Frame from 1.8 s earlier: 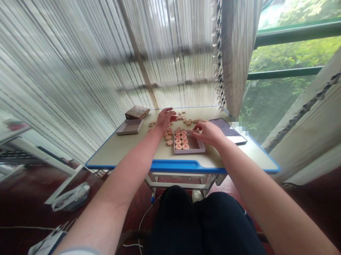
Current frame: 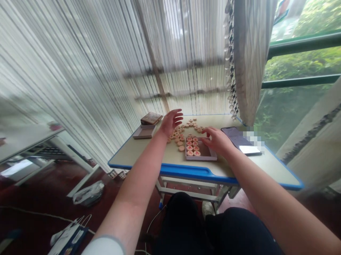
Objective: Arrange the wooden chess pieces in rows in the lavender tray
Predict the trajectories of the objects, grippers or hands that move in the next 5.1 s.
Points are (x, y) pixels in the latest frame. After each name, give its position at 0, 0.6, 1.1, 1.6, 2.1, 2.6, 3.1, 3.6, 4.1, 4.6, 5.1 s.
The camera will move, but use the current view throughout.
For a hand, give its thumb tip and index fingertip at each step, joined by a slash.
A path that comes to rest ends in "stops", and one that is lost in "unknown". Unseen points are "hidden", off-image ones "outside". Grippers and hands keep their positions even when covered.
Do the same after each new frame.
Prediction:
round wooden chess piece: hidden hidden hidden hidden hidden hidden (164, 133) (168, 131) (206, 126) (206, 143) (205, 145)
left hand: (179, 112)/(182, 111) (164, 135)/(167, 131) (170, 142)/(170, 138) (168, 138)/(170, 136) (168, 132)/(168, 133) (165, 133)/(165, 134) (165, 134)/(165, 134) (170, 132)/(169, 130) (205, 127)/(204, 123) (193, 124)/(194, 124) (195, 125)/(195, 125)
right hand: (201, 138)/(202, 134) (199, 141)/(197, 138) (201, 139)/(199, 136) (201, 138)/(200, 138) (200, 139)/(200, 140) (200, 139)/(200, 141) (200, 139)/(200, 139) (201, 137)/(200, 138) (208, 131)/(205, 125) (204, 143)/(207, 142) (204, 148)/(204, 146)

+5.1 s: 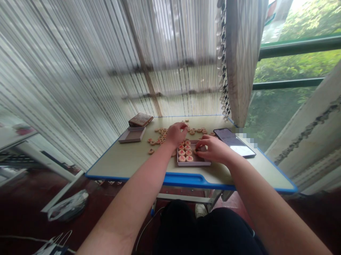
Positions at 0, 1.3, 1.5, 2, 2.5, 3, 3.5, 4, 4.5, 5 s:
round wooden chess piece: hidden hidden hidden hidden (175, 134) (192, 132) (198, 134) (200, 144) stops
left hand: (187, 127)/(188, 127) (182, 127)/(182, 123) (181, 129)/(179, 127) (177, 129)/(174, 129) (174, 132)/(174, 132) (193, 134)/(193, 128) (196, 132)/(197, 127) (183, 122)/(183, 124) (174, 121)/(171, 118) (168, 125)/(169, 121)
right hand: (197, 152)/(197, 150) (200, 150)/(202, 149) (199, 147)/(200, 145) (200, 142)/(202, 141) (201, 141)/(203, 142) (203, 139)/(200, 134) (200, 139)/(198, 133) (199, 143)/(201, 142) stops

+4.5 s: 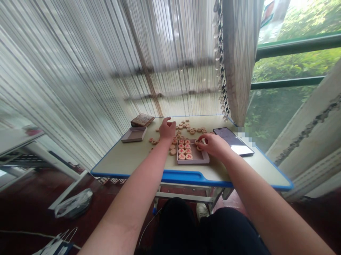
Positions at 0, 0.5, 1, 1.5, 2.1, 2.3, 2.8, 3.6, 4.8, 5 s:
round wooden chess piece: hidden hidden (177, 133) (185, 128) (199, 136) (199, 140) (200, 146) stops
left hand: (174, 121)/(172, 118) (168, 125)/(169, 120) (180, 135)/(176, 135) (187, 129)/(186, 127) (186, 122)/(186, 120) (181, 122)/(181, 121) (181, 125)/(181, 121) (182, 126)/(182, 123) (174, 128)/(176, 127) (174, 129)/(177, 128)
right hand: (198, 142)/(200, 141) (198, 142)/(201, 141) (199, 141)/(201, 140) (200, 139)/(200, 137) (200, 138)/(200, 134) (200, 143)/(200, 140) (201, 148)/(200, 145) (202, 148)/(200, 143) (214, 138)/(209, 134) (214, 137)/(210, 133)

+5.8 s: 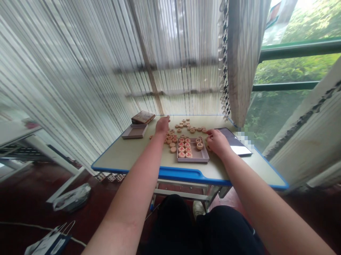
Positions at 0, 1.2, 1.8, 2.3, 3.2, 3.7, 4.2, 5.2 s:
round wooden chess piece: hidden (164, 132) (169, 129) (182, 129) (191, 134) (196, 151) (196, 151) (199, 151)
left hand: (168, 116)/(170, 118) (165, 134)/(164, 134) (170, 130)/(170, 128) (185, 132)/(184, 128) (190, 134)/(191, 130) (180, 130)/(179, 128) (181, 130)/(179, 132) (179, 131)/(178, 133)
right hand: (209, 136)/(205, 133) (205, 130)/(203, 136) (206, 130)/(205, 133) (205, 131)/(204, 131) (193, 138)/(193, 135) (198, 153)/(197, 150) (197, 155)/(197, 152) (202, 154)/(204, 154)

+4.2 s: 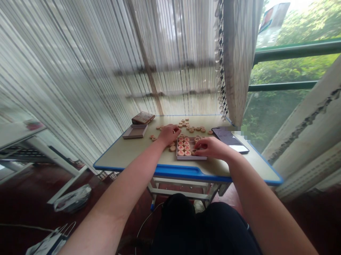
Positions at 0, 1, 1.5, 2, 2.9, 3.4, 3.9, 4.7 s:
right hand: (196, 154)/(196, 151) (200, 153)/(202, 153) (208, 135)/(204, 132) (200, 128)/(198, 125) (205, 136)/(200, 131) (205, 136)/(198, 136) (196, 128)/(194, 125) (203, 132)/(198, 129)

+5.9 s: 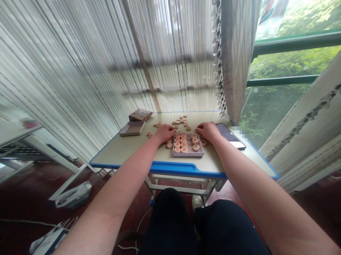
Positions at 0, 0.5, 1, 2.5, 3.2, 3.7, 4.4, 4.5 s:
round wooden chess piece: (197, 130) (196, 127) (196, 126) (192, 143) stops
left hand: (176, 131)/(175, 134) (175, 132)/(174, 136) (176, 133)/(174, 136) (171, 129)/(170, 131) (162, 128)/(166, 127) (165, 132)/(168, 131) (167, 136)/(168, 136) (167, 134)/(167, 135)
right hand: (196, 129)/(198, 129) (195, 127)/(196, 125) (196, 126)/(196, 125) (194, 146)/(191, 140) (200, 130)/(197, 127) (201, 131)/(198, 129) (206, 129)/(205, 126) (205, 132)/(206, 131)

